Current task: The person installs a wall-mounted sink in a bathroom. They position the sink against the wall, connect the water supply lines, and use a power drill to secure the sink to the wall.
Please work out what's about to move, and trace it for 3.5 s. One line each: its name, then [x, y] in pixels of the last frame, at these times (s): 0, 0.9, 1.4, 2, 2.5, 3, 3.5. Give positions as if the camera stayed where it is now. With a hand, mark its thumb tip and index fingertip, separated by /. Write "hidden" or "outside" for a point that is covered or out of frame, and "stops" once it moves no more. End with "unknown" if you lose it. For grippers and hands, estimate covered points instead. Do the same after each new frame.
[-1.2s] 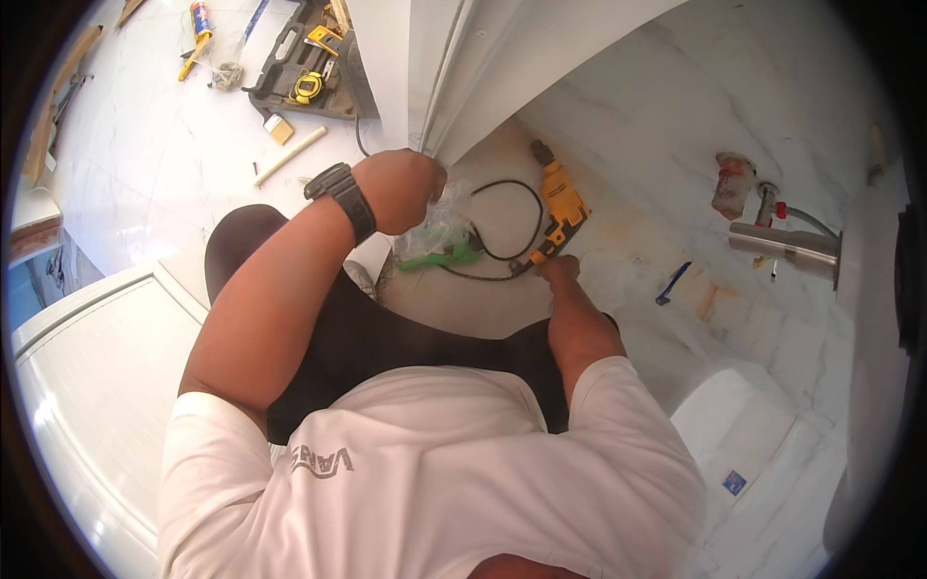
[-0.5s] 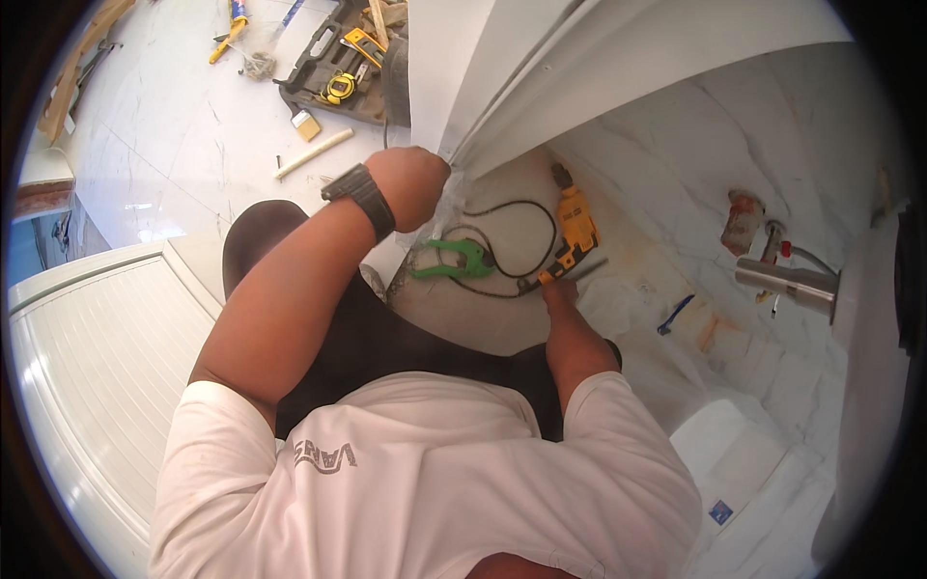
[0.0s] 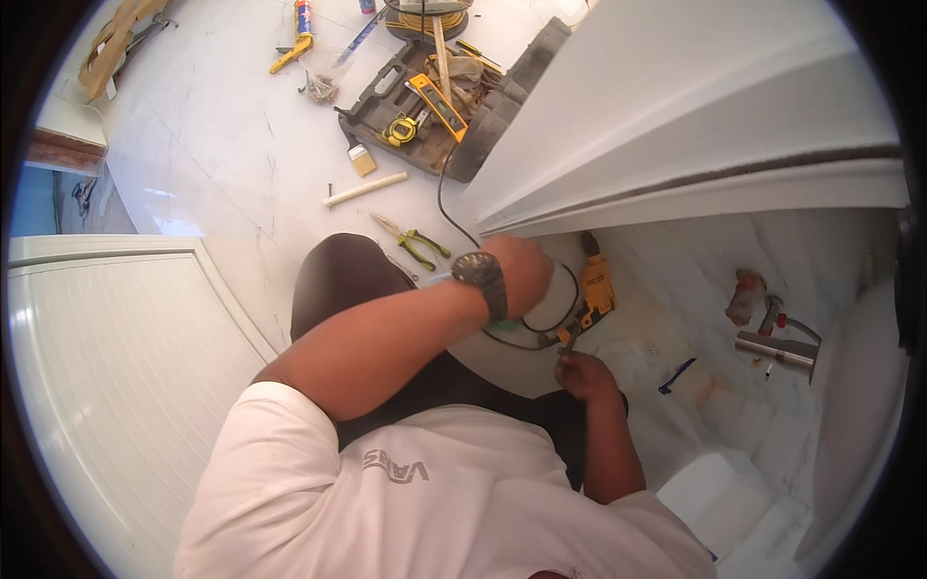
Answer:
clear plastic bag: [492, 255] [480, 226] [486, 244] [504, 252] [526, 246] [498, 238] [505, 278]
long metal file: [571, 342] [402, 179] [401, 192] stops
left hand: [526, 284]/[528, 277] [448, 219]/[459, 213] [450, 232]/[461, 231] [472, 259]/[478, 254] [494, 261]/[498, 252] [464, 235]/[475, 229] [475, 268]/[485, 262]
right hand: [564, 354]/[558, 351] [400, 260]/[404, 242] [497, 272]/[499, 260] [469, 275]/[479, 270] [426, 277]/[424, 273] [498, 300]/[502, 289] [484, 318]/[484, 294]

